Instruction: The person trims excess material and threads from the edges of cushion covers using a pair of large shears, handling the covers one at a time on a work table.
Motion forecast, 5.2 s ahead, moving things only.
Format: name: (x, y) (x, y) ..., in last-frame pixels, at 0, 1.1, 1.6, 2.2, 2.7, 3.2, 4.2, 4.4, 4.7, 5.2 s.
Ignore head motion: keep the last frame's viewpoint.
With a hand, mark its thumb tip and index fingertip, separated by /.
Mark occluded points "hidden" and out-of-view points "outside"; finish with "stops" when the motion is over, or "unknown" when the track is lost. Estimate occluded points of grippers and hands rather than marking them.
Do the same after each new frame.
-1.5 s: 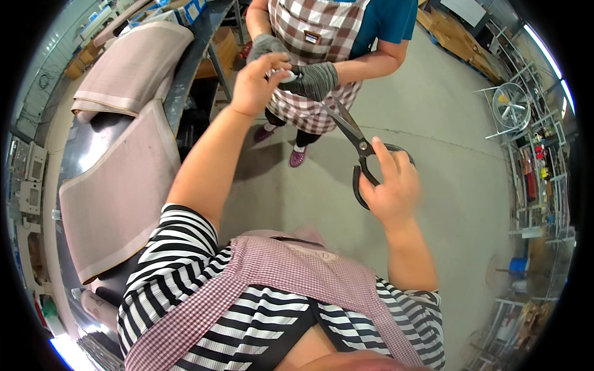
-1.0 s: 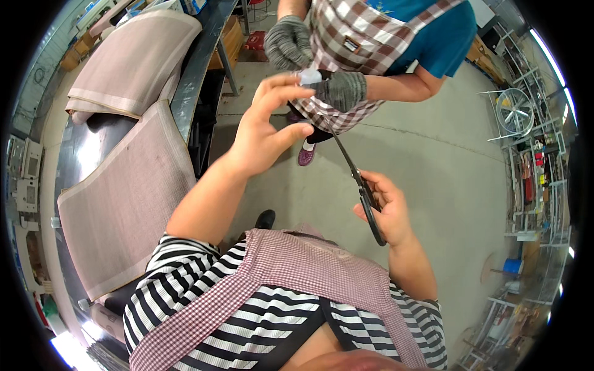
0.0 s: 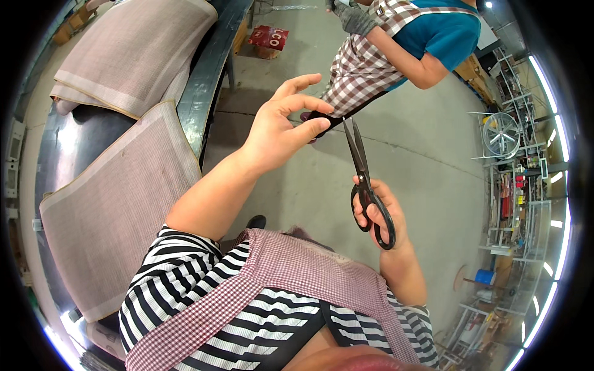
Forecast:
large black shears: (364, 178) (381, 155) (411, 85) (360, 106) (342, 140) (349, 172) (380, 274) (378, 275) (373, 274) (309, 276)
left hand: (322, 125)/(328, 110) (305, 110)/(320, 119) (280, 105)/(303, 110) (274, 108)/(285, 112) (274, 107)/(284, 107) (239, 102)/(272, 95) (340, 166)/(338, 137) (330, 190)/(335, 166) (319, 236)/(327, 204) (252, 249)/(253, 237)
right hand: (366, 207)/(356, 180) (376, 177)/(394, 150) (413, 112)/(425, 86) (371, 124)/(351, 118) (355, 158)/(335, 149) (374, 203)/(333, 174) (390, 294)/(370, 272) (387, 292)/(366, 274) (381, 289)/(360, 275) (321, 287)/(301, 278)

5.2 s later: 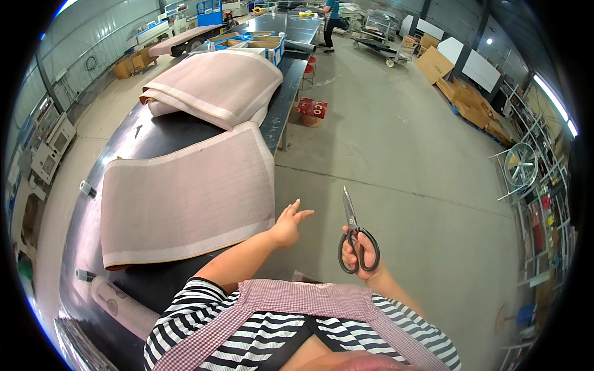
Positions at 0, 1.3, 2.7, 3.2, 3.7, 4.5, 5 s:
large black shears: (352, 225) (314, 213) (316, 202) (305, 201) (302, 208) (315, 161) (313, 162)
pink woven cushion cover: (190, 199) (190, 199) (214, 190) (210, 188) (210, 191) (214, 185) (215, 186)
left hand: (304, 226)/(306, 215) (242, 180)/(231, 169) (291, 186)/(286, 175) (280, 177)/(278, 166) (281, 187)/(278, 174) stops
right hand: (362, 234)/(345, 230) (319, 218)/(309, 219) (309, 209)/(311, 200) (295, 206)/(300, 199) (296, 214)/(301, 203) (299, 171)/(306, 164) (299, 171)/(307, 164)

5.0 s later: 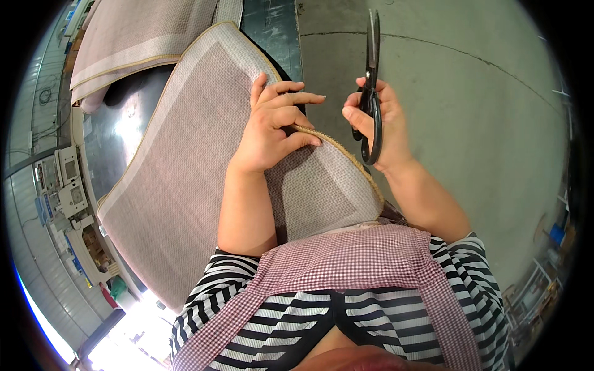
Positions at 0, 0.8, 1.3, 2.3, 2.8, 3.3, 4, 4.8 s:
large black shears: (370, 78) (357, 62) (391, 68) (365, 173) (364, 175) (368, 176) (362, 168) (362, 162)
left hand: (322, 144)/(308, 132) (321, 146)/(306, 132) (321, 143)/(305, 133) (315, 151)/(285, 130) (316, 150)/(285, 131) (316, 152)/(285, 132) (317, 151)/(285, 131) (318, 152)/(289, 128)
right hand: (347, 109)/(356, 80) (335, 81)/(344, 65) (375, 77)/(382, 61) (356, 212)/(368, 165) (356, 214)/(371, 171) (360, 217)/(375, 175) (355, 208)/(371, 163) (357, 201)/(372, 155)

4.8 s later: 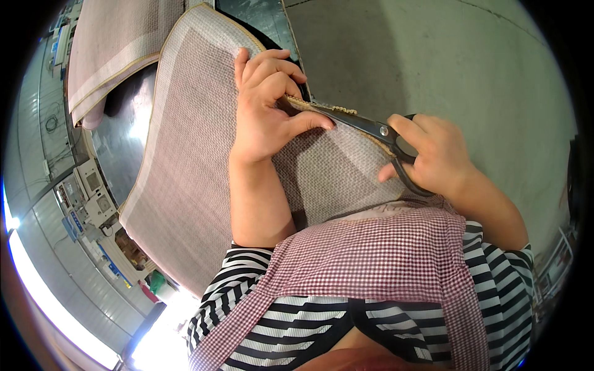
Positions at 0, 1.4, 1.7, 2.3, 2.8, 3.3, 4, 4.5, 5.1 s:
large black shears: (383, 132) (373, 125) (371, 130) (375, 124) (381, 120) (389, 119) (380, 106) (376, 97) (369, 91)
pink woven cushion cover: (215, 156) (201, 153) (233, 158) (223, 163) (226, 160) (225, 163) (219, 164) (218, 165) (214, 165)
left hand: (330, 125)/(291, 103) (325, 109)/(302, 61) (288, 87)/(264, 59) (316, 98)/(274, 94) (320, 99)/(276, 96) (324, 99)/(281, 94) (320, 98)/(280, 92) (315, 93)/(280, 87) (319, 89)/(261, 59)
right hand: (382, 178)/(394, 122) (371, 158)/(371, 133) (366, 155)/(363, 143) (368, 176)/(379, 113) (377, 174)/(384, 109) (385, 172)/(394, 104) (380, 158)/(388, 95) (387, 149)/(391, 83) (378, 137)/(380, 75)

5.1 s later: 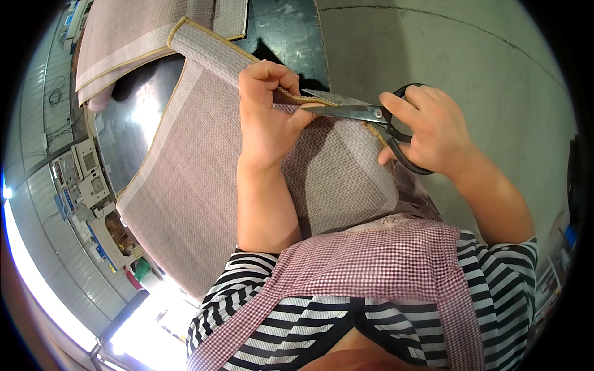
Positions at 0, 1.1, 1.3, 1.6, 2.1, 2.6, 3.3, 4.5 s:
large black shears: (378, 114) (377, 121) (383, 114) (365, 110) (361, 108) (360, 116) (352, 101) (361, 100)
pink woven cushion cover: (225, 167) (253, 153) (261, 147) (263, 152) (263, 147) (263, 146) (260, 147) (248, 150)
left hand: (331, 106)/(282, 72) (264, 58)/(237, 54) (259, 49)/(237, 52) (252, 50)/(234, 54) (244, 50)/(228, 58) (250, 52)/(222, 62) (250, 53)/(223, 61) (273, 86)/(266, 76)
right hand: (380, 158)/(390, 101) (361, 153)/(370, 111) (364, 158)/(380, 99) (355, 170)/(371, 103) (354, 169)/(363, 103) (349, 167)/(365, 111) (343, 161)/(357, 93) (355, 153)/(363, 89)

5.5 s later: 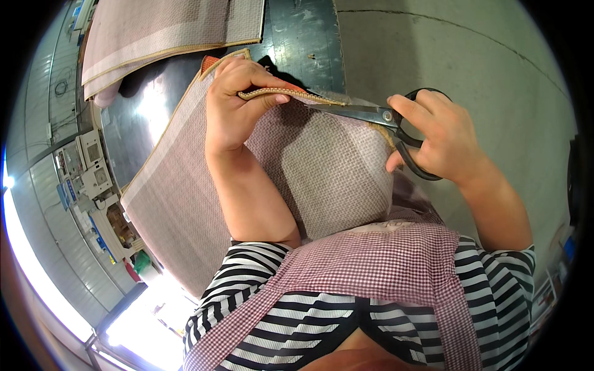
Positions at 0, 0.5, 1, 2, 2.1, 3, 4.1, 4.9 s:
large black shears: (386, 116) (376, 110) (371, 109) (350, 94) (341, 91) (348, 78) (317, 75) (313, 68)
pink woven cushion cover: (260, 167) (254, 164) (207, 176) (209, 181) (209, 182) (199, 194) (200, 191) (204, 194)
left hand: (291, 97)/(282, 85) (289, 96)/(280, 86) (291, 96)/(280, 87) (289, 96)/(277, 82) (290, 96)/(277, 82) (256, 83)/(225, 73) (244, 79)/(222, 77) (241, 76)/(197, 52)
right hand: (388, 163)/(397, 104) (382, 160)/(387, 93) (378, 158)/(379, 92) (359, 141)/(359, 81) (355, 138)/(352, 77) (339, 124)/(340, 76) (335, 122)/(328, 62) (332, 109)/(322, 53)

